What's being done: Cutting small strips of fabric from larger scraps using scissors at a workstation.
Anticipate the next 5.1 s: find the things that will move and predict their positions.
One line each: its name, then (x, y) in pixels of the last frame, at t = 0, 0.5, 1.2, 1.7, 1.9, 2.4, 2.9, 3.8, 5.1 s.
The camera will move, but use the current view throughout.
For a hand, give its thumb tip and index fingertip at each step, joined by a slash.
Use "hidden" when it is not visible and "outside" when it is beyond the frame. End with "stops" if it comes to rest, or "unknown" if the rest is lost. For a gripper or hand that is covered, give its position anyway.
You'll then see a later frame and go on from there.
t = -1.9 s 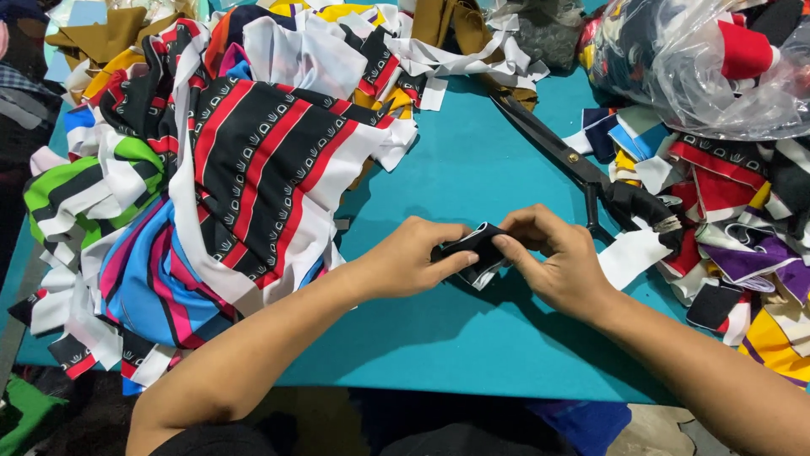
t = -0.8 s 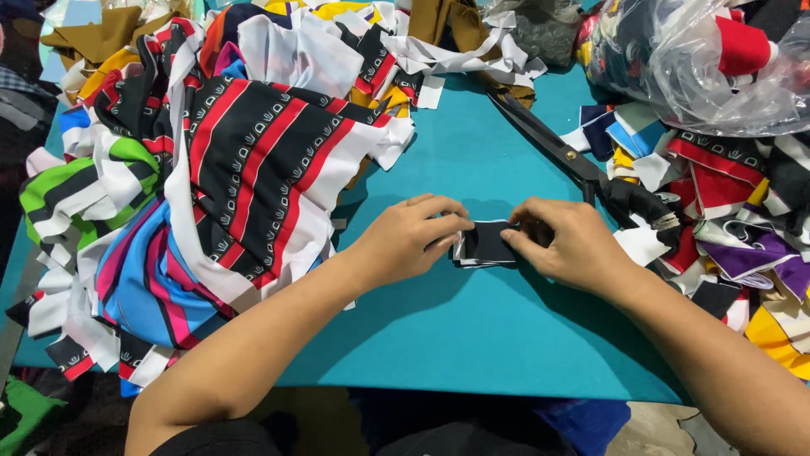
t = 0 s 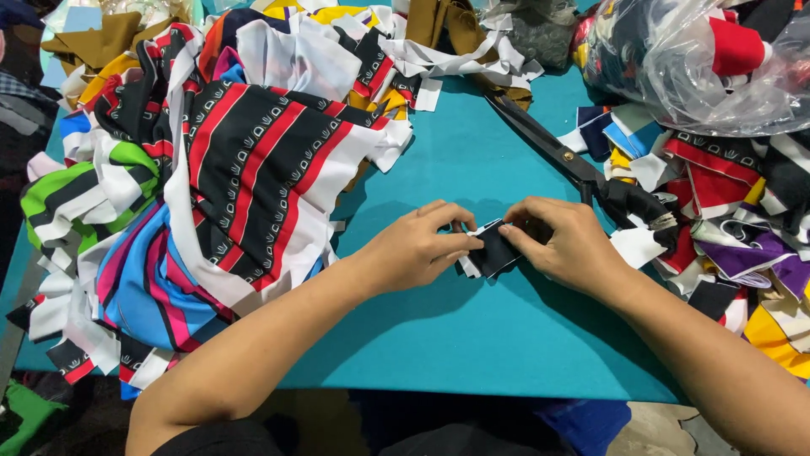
black fabric strip with white edges: (490, 250) (489, 248) (474, 260) (480, 253) (480, 253) (476, 250) (478, 254) (480, 244) hidden
left hand: (465, 246)/(473, 247) (450, 244)/(465, 255) (472, 261)/(469, 263) (476, 260)/(477, 253) (474, 267)/(478, 254) (467, 248)/(473, 238) (468, 249)/(472, 241) (472, 249)/(477, 231) (600, 219)/(616, 201)
right hand: (509, 227)/(502, 220) (511, 226)/(512, 228) (498, 251)/(496, 246) (498, 239)/(496, 237) (497, 239)/(493, 237) (489, 262)/(475, 237) (491, 249)/(479, 246) (488, 255)/(479, 235) (744, 19)/(758, 11)

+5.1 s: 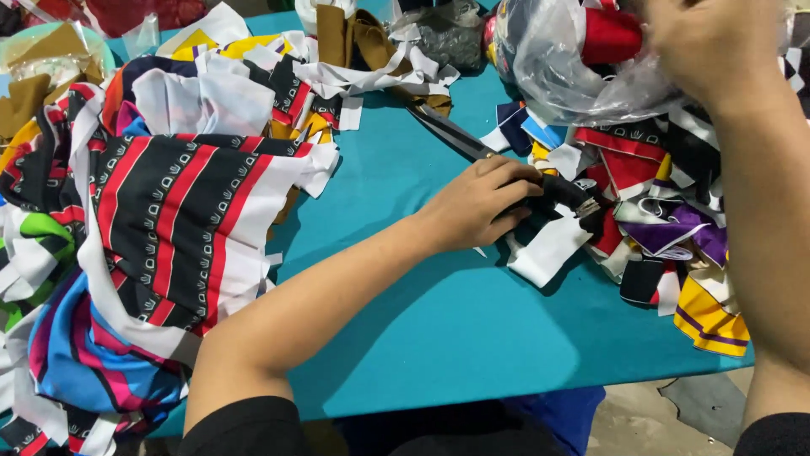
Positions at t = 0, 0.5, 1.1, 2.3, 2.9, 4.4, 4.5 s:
navy fabric strip with white backing: (511, 128) (511, 128) (511, 128) (529, 167) (518, 177) (400, 273) (390, 295)
large black scissors: (485, 155) (485, 155) (473, 186) stops
left hand: (527, 213)/(538, 194) (537, 235)/(542, 222) (525, 186)/(501, 193) (509, 158)/(511, 154) (512, 186)/(515, 171) (406, 317)/(403, 312) (401, 305)/(397, 308)
right hand: (624, 2)/outside (712, 131)/(737, 71) (550, 178)/(549, 158) (542, 174)/(536, 150) (527, 193)/(528, 161) (434, 290)/(403, 242) (419, 308)/(372, 258)

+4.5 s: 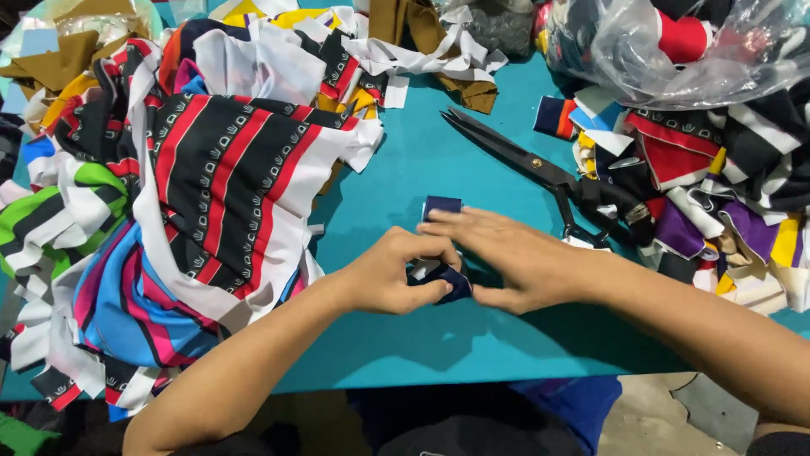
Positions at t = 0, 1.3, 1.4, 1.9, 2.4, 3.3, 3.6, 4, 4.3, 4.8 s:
navy fabric strip with white backing: (443, 269) (486, 210) (496, 226) (477, 215) (478, 235) (445, 191) (496, 209) (477, 237) (501, 256) (481, 229)
left hand: (453, 280)/(451, 282) (463, 237)/(473, 174) (482, 233)/(508, 192) (474, 236)/(490, 228) (426, 225)/(458, 206) (457, 255)/(473, 258) (471, 222)/(481, 183) (438, 224)/(441, 232) (479, 276)/(490, 263) (468, 234)/(449, 239)
right hand: (468, 285)/(425, 232) (515, 246)/(474, 208) (519, 251)/(477, 214) (492, 244)/(474, 190) (494, 259)/(488, 257) (523, 191)/(498, 179) (523, 216)/(490, 198) (515, 240)/(501, 239) (531, 286)/(530, 293) (515, 236)/(505, 241)

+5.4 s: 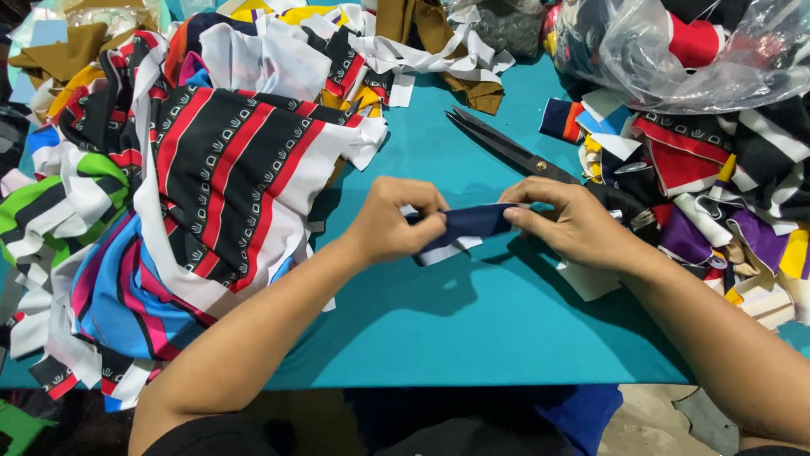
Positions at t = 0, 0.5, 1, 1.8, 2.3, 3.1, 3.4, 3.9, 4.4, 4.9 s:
navy fabric strip with white backing: (471, 225) (441, 249) (465, 231) (459, 244) (456, 243) (490, 197) (494, 194) (499, 199) (514, 189) (479, 211)
left hand: (447, 210)/(427, 233) (426, 238)/(409, 254) (436, 214)/(429, 231) (432, 232)/(430, 248) (433, 231)/(427, 248) (392, 236)/(400, 236) (409, 217)/(402, 221) (425, 231)/(429, 211) (431, 262)/(430, 252) (424, 229)/(431, 214)
right hand: (507, 209)/(496, 210) (476, 228)/(463, 224) (510, 221)/(502, 209) (505, 233)/(501, 230) (502, 232)/(499, 226) (589, 151)/(581, 137) (592, 161)/(594, 130) (579, 161)/(588, 150) (602, 137)/(603, 129) (529, 163)/(524, 160)

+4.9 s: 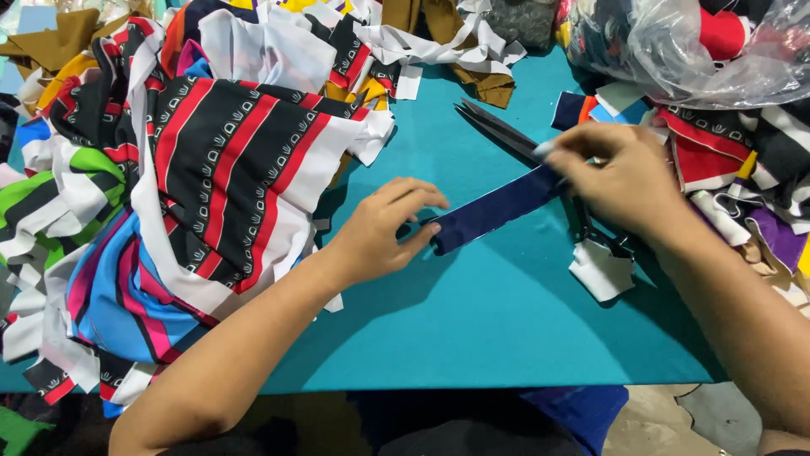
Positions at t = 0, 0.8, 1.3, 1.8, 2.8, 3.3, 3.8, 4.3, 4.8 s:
navy fabric strip with white backing: (496, 209) (476, 217) (489, 217) (495, 209) (478, 226) (476, 226) (468, 228) (475, 231) (482, 226)
left hand: (439, 227)/(446, 211) (432, 214)/(436, 202) (443, 231)/(449, 214) (452, 254)/(465, 244) (450, 231)/(453, 221) (449, 228)/(463, 225) (451, 235)/(459, 220) (458, 253)/(471, 220) (465, 258)/(472, 240)
right hand: (548, 160)/(543, 156) (517, 185)/(518, 175) (525, 192)/(520, 183) (527, 183)/(527, 152) (498, 194)/(499, 186) (495, 204)/(488, 190) (489, 233)/(465, 206) (492, 210)/(494, 204) (499, 205)/(503, 208)

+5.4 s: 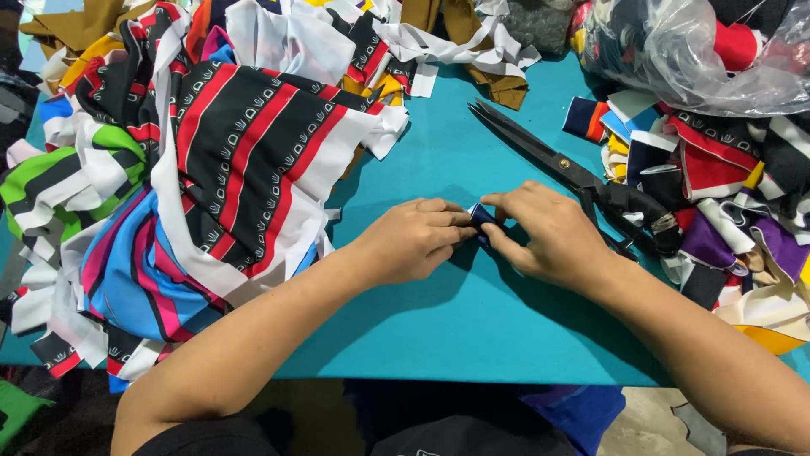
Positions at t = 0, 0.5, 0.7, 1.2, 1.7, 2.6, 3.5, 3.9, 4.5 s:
navy fabric strip with white backing: (481, 220) (470, 224) (476, 233) (464, 230) (469, 222) (545, 169) hidden hidden hidden
left hand: (458, 241)/(461, 240) (452, 230)/(458, 222) (454, 238)/(455, 233) (460, 241)/(469, 218) (457, 228)/(457, 219) (455, 220)/(454, 211) (451, 219)/(450, 216) (445, 219)/(448, 212) (353, 157)/(339, 146)
right hand: (486, 223)/(482, 207) (475, 239)/(474, 228) (486, 222)/(480, 213) (481, 233)/(480, 225) (480, 227)/(473, 217) (562, 196)/(553, 161) unknown

